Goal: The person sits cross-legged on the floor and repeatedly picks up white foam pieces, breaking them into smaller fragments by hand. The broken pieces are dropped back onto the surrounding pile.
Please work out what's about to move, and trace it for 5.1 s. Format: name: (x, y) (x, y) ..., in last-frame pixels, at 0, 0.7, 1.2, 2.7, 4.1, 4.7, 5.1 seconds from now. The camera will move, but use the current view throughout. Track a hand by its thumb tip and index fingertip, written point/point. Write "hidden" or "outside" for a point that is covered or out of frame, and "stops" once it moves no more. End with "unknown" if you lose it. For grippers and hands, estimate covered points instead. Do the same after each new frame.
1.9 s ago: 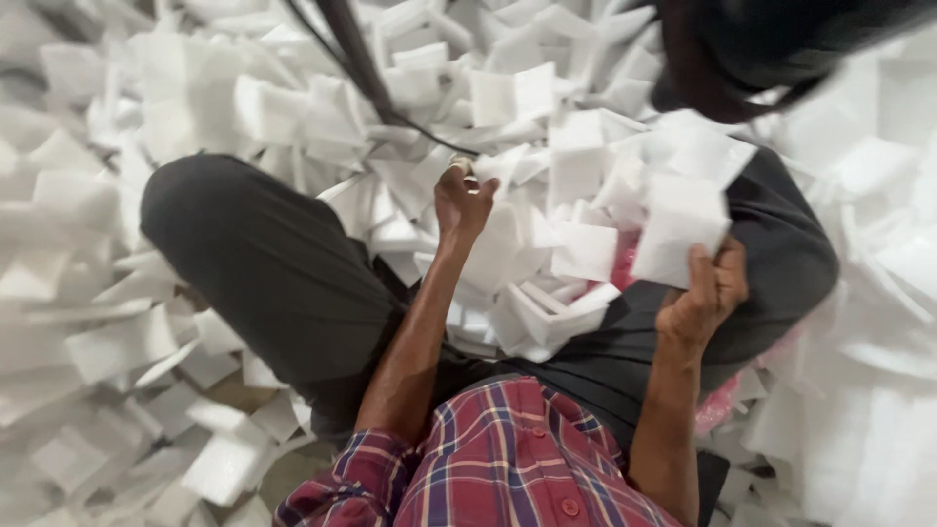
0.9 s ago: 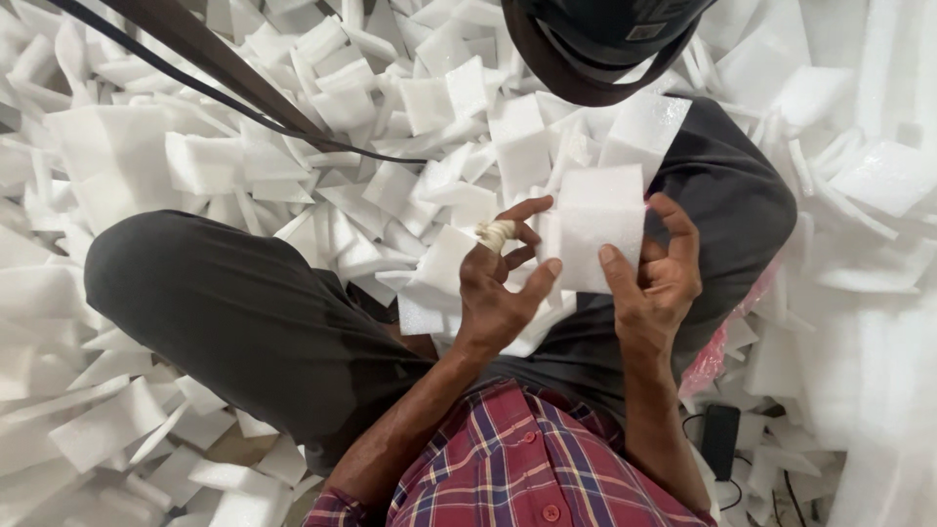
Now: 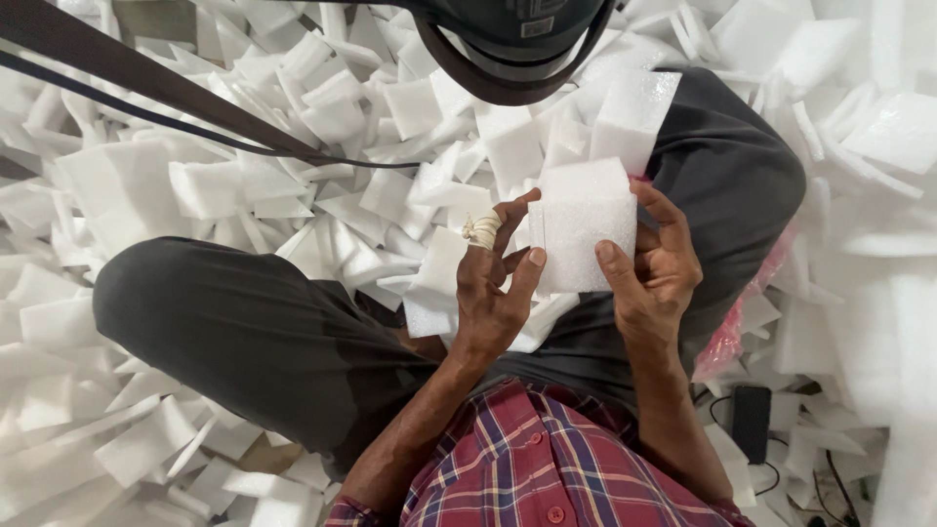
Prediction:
white foam block: (589, 224) (570, 229) (546, 231) (540, 282) (557, 269) (565, 281) (561, 276)
thin white foam square: (537, 234) (518, 235) (502, 235) hidden hidden hidden hidden
left hand: (536, 255)/(521, 201) (528, 256)/(507, 191) (429, 251)/(487, 173) (497, 317)/(486, 241) (516, 281)/(505, 230) (527, 298)/(515, 235) (520, 291)/(514, 232)
right hand: (602, 239)/(639, 187) (580, 249)/(611, 191) (554, 234)/(579, 178) (539, 291)/(559, 247) (557, 329)/(588, 282) (576, 283)/(596, 238) (573, 271)/(586, 229)

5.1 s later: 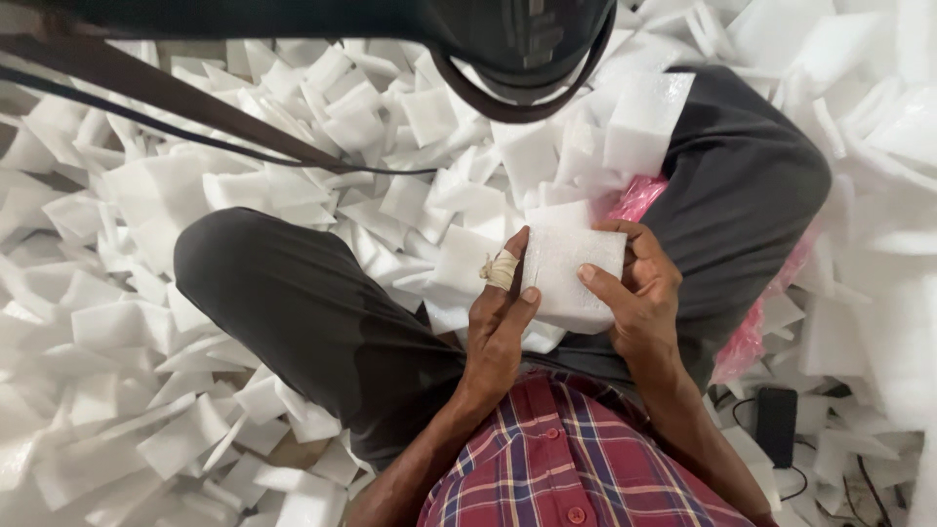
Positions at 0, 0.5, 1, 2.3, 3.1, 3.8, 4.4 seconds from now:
white foam block: (574, 275) (571, 209) (545, 148) (529, 279) (598, 295) (585, 303) (584, 253)
left hand: (533, 292)/(525, 233) (488, 225)/(506, 165) (534, 186)/(498, 123) (519, 305)/(483, 243) (547, 302)/(548, 258) (541, 274)/(533, 255) (522, 213)/(520, 202)
right hand: (586, 270)/(598, 227) (589, 186)/(582, 146) (552, 127)/(561, 75) outside (628, 280)/(628, 262) (599, 276)/(606, 251) (597, 220)/(605, 193)

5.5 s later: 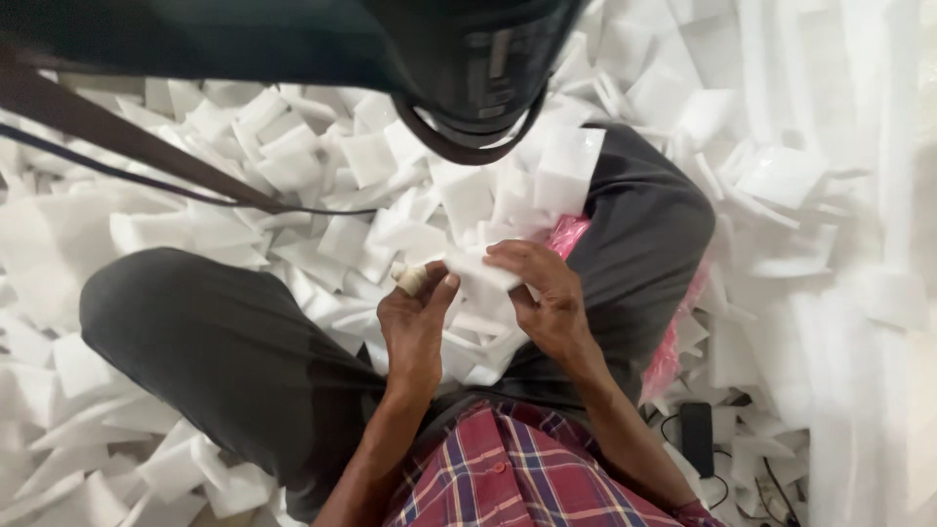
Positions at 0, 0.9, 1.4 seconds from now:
white foam block: (483, 278) (505, 227) (468, 175)
left hand: (456, 276)/(451, 261) (435, 236)/(452, 217) (419, 227)/(414, 194)
right hand: (510, 281)/(491, 256) (523, 217)/(530, 179) (504, 171)/(514, 137)

